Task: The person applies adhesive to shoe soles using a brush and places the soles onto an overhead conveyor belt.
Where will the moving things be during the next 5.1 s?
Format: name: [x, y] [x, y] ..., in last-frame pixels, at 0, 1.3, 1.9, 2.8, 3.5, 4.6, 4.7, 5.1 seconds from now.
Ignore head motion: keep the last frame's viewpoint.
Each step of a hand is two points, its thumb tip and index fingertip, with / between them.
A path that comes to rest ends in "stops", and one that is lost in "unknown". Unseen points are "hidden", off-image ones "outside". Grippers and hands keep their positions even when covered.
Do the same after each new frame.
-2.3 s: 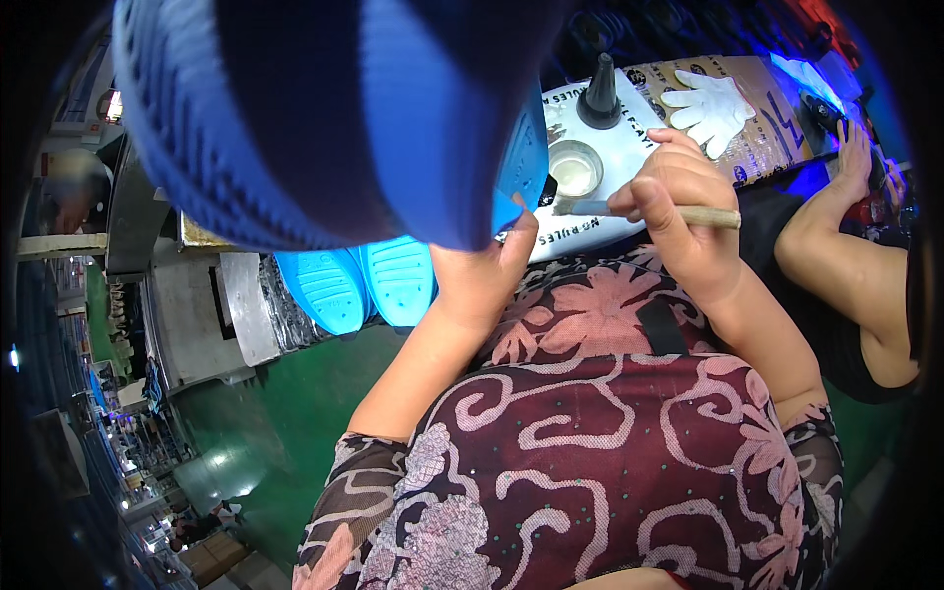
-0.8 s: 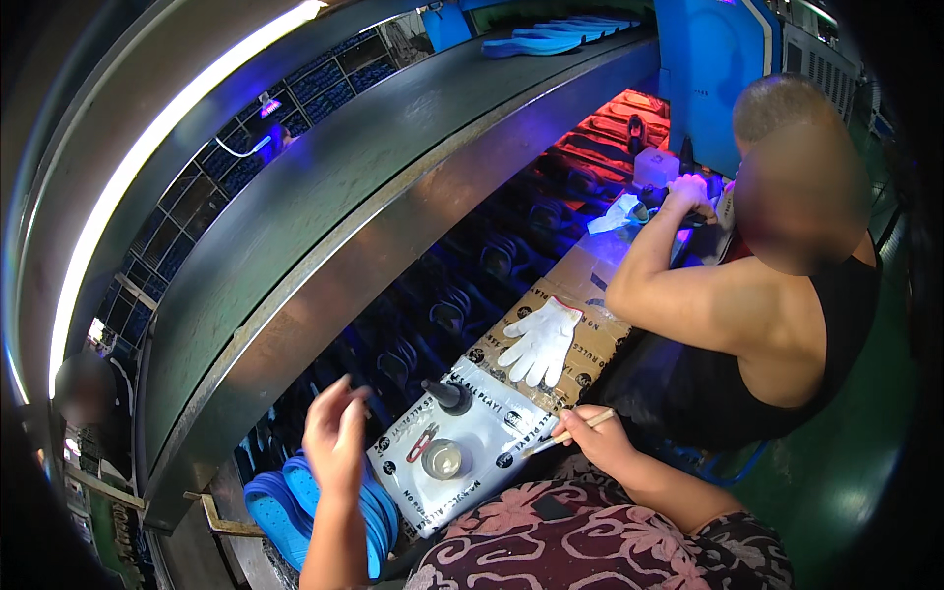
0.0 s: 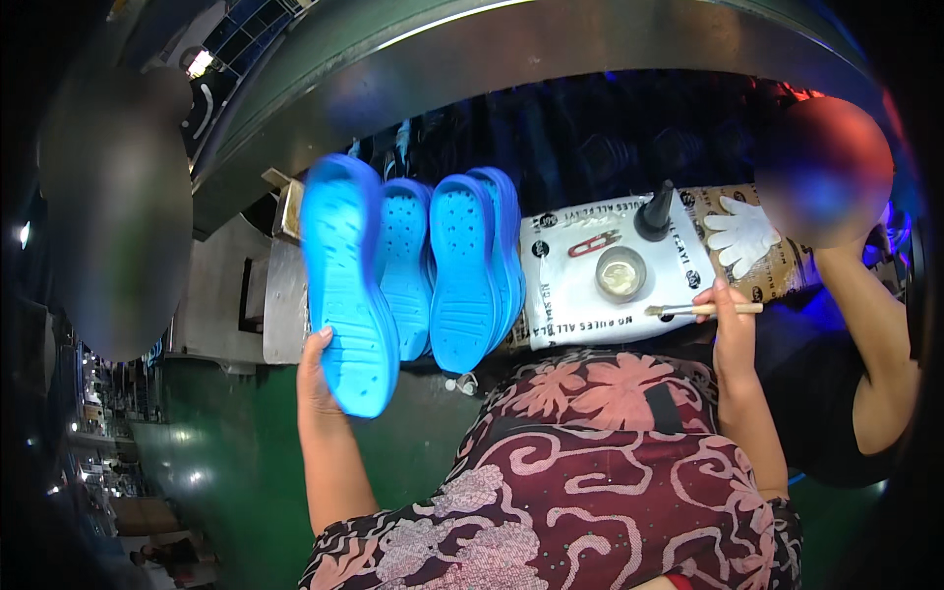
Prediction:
wooden-handled glue brush: [705, 308] [681, 327] [677, 335] [754, 334] [762, 336] [658, 271] [644, 272] [658, 274]
blue shoe sole: [350, 288] [540, 207] [518, 202] [693, 172] hidden hidden hidden hidden
blue shoe sole: [463, 273] [463, 273] [463, 273] [463, 273] [463, 273] [446, 294] [454, 298] [474, 283]
left hand: [339, 334]/[356, 315] [563, 303]/[553, 270] [580, 299]/[569, 276] [627, 285]/[607, 208] [792, 112]/[786, 84] [420, 334]/[436, 317] [425, 342]/[442, 321] [464, 344]/[463, 301]
right hand: [723, 277]/[701, 298] [659, 317]/[665, 320] [662, 320]/[668, 325] [749, 310]/[737, 325] [771, 316]/[752, 330] [649, 260]/[651, 268] [635, 263]/[641, 270] [649, 259]/[649, 272]

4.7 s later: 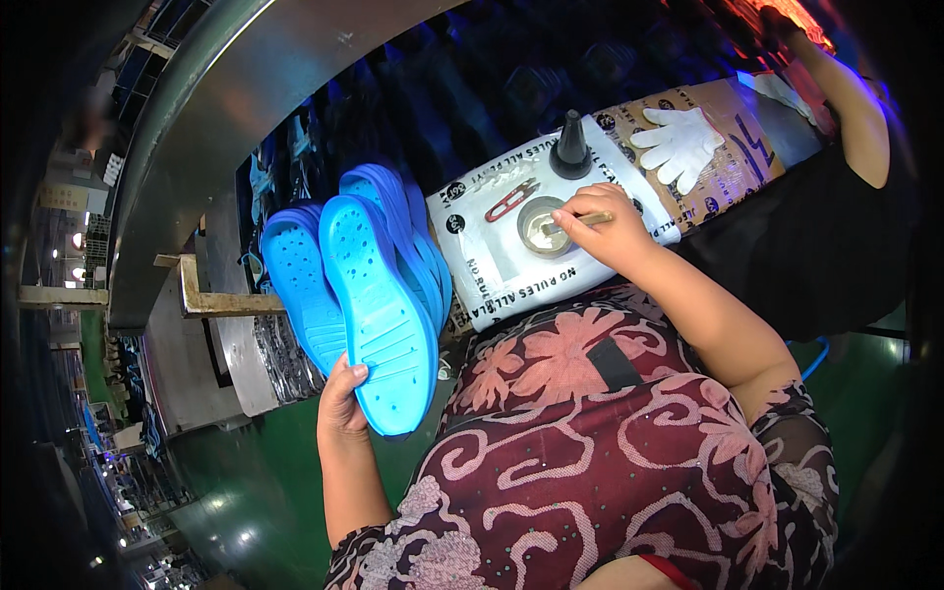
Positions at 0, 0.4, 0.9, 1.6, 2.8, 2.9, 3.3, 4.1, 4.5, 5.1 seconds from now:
wooden-handled glue brush: [575, 223] [591, 222] [626, 247] [607, 279] [603, 281] [604, 282] [697, 258] [730, 256] [673, 255] [588, 221]
blue shoe sole: [378, 313] [383, 299] [367, 197] [394, 182] [339, 250] [340, 258] [342, 145] hidden hidden hidden
blue shoe sole: [302, 288] [302, 288] [302, 288] [302, 288] [302, 288] [302, 288] [302, 288] [302, 288] [302, 288] [307, 333]
left hand: [363, 367]/[379, 336] [391, 367]/[387, 313] [458, 267]/[404, 233] [490, 280]/[426, 236] [494, 279]/[450, 254] [496, 278]/[455, 254] [456, 259]/[387, 198] outside [289, 335]/[259, 323] [305, 389]/[323, 353]
right hand: [562, 217]/[572, 221] [575, 209]/[581, 222] [623, 214]/[611, 239] [582, 262]/[594, 273] [575, 269]/[589, 274] [576, 271]/[591, 275] [669, 228]/[662, 254] [730, 231]/[718, 250] [663, 235]/[655, 254] [570, 211]/[580, 220]

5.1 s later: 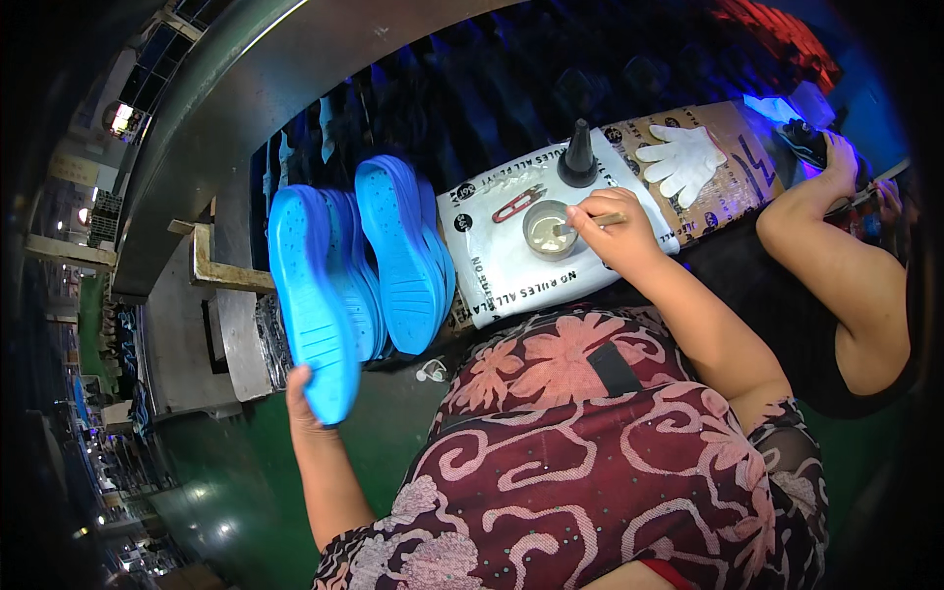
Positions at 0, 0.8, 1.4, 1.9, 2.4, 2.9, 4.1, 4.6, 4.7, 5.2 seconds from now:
wooden-handled glue brush: [590, 224] [601, 217] [593, 240] [585, 247] [575, 265] [589, 264] [737, 238] [710, 244] [693, 240] [652, 252]
blue shoe sole: [314, 302] [341, 242] [376, 169] [388, 178] [386, 187] [392, 189] hidden hidden hidden hidden
left hand: [302, 369]/[323, 336] [414, 317]/[390, 288] [462, 259]/[431, 234] [474, 263]/[450, 239] [475, 269]/[453, 246] [479, 269]/[458, 248] unknown
right hand: [574, 213]/[583, 223] [582, 196]/[587, 217] [583, 210]/[578, 232] [561, 228]/[572, 243] [550, 256]/[563, 258] [557, 251]/[573, 261] [725, 213]/[717, 231] [707, 219]/[696, 241] [694, 214]/[683, 237] [652, 220]/[642, 249]

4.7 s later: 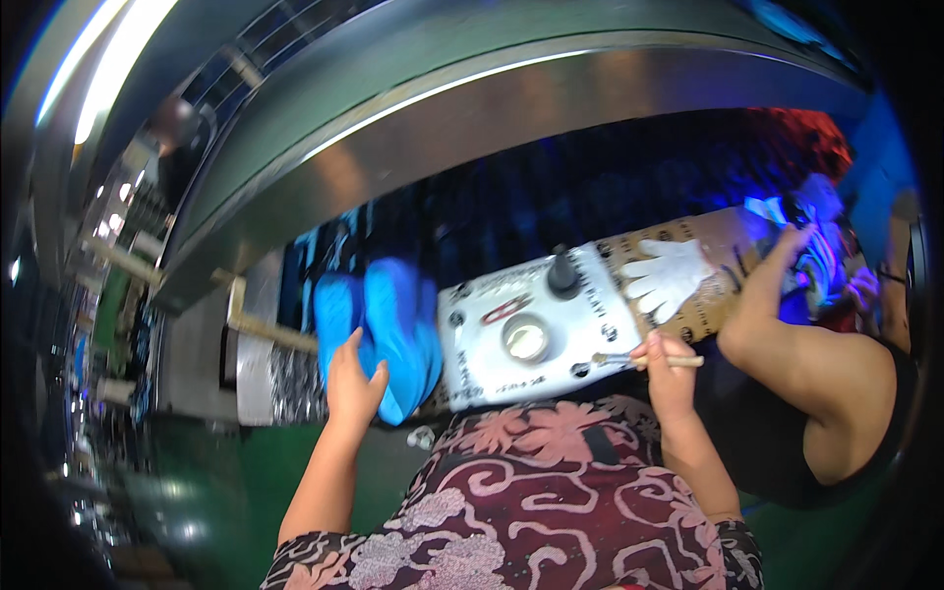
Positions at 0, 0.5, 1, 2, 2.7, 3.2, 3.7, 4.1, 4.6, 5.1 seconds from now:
wooden-handled glue brush: [646, 360] [602, 370] [597, 369] [522, 395] [523, 392] [526, 395] [588, 383] [673, 380] [716, 317] [470, 265]
blue shoe sole: [398, 339] [398, 339] [404, 342] [378, 281] [372, 290] [359, 287] [331, 274] [645, 173] outside outside
left hand: [383, 365]/[364, 335] [382, 386]/[372, 379] [386, 385]/[375, 378] [449, 376]/[429, 344] [455, 376]/[440, 354] [459, 373]/[447, 357] [434, 364]/[420, 337] [635, 235]/[641, 195] [669, 269]/[679, 287] [476, 275]/[501, 293]
right hand: [649, 337]/[638, 357] [604, 343]/[595, 366] [599, 343]/[588, 366] [498, 381]/[512, 388] [503, 382]/[514, 388] [507, 377]/[518, 387] [568, 359]/[565, 377] [672, 356]/[653, 372] [744, 335]/[712, 304] unknown

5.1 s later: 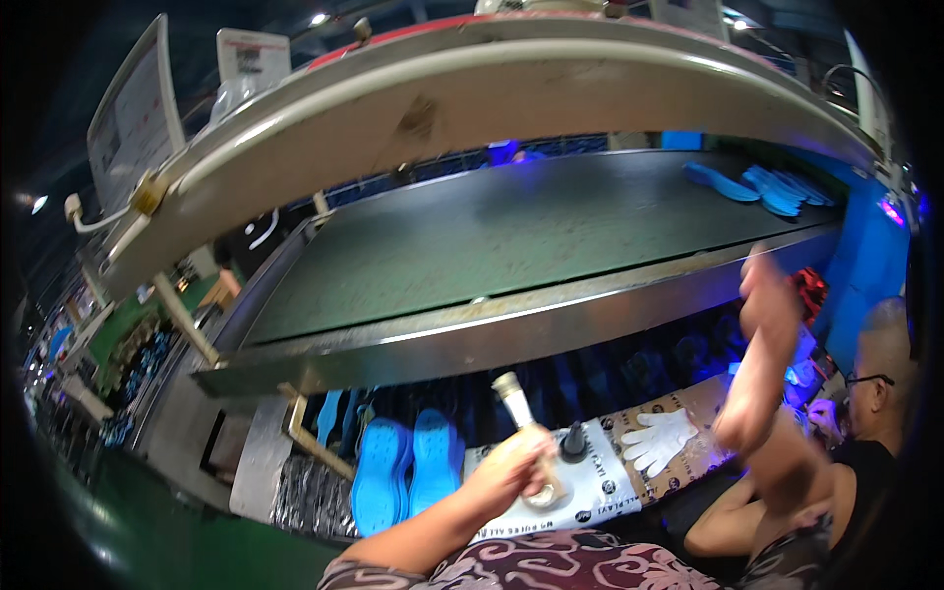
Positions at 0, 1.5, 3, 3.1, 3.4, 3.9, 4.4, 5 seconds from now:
wooden-handled glue brush: [529, 435] [452, 471] [522, 488] [528, 487] [589, 483] [557, 489] [565, 484] [599, 478]
blue shoe sole: [381, 475] [381, 475] [381, 475] [381, 475] [376, 482] [380, 495] [389, 495] [399, 493]
left hand: [535, 442]/[548, 455] [454, 471]/[461, 484] [512, 516]/[519, 504] [505, 522]/[508, 507] [363, 517]/[340, 503] [364, 530]/[375, 519] [385, 530]/[395, 521] [406, 530]/[411, 519]
right hand: [705, 412]/[733, 284] outside/[666, 3] [537, 498]/[523, 482] [541, 494]/[526, 481] [604, 469]/[593, 476] [548, 487]/[553, 488] [562, 479]/[561, 482] [602, 462]/[598, 475]

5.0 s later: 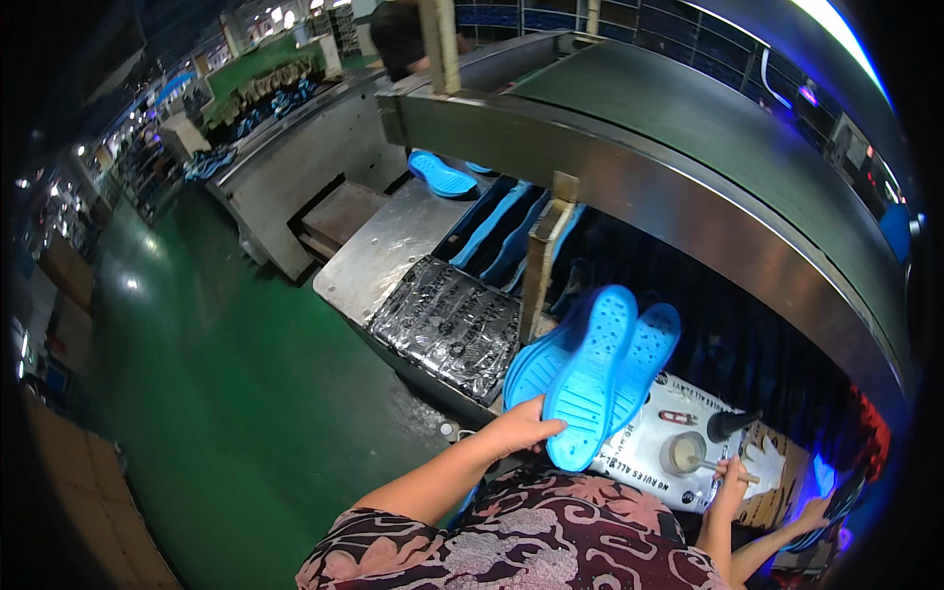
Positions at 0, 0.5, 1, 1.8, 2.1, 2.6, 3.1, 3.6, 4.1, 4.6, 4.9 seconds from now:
wooden-handled glue brush: [723, 469] [734, 468] [747, 462] [728, 466] [724, 463] [725, 462] [728, 463] stops
right hand: [736, 458]/[722, 466] [755, 451]/[740, 461] [761, 447]/[748, 457] [741, 438]/[742, 429] [736, 439]/[740, 427] [736, 440]/[738, 429] [740, 442]/[738, 435] [744, 445]/[739, 443] [747, 446]/[738, 449] [748, 450]/[736, 458] [746, 456]/[731, 464]

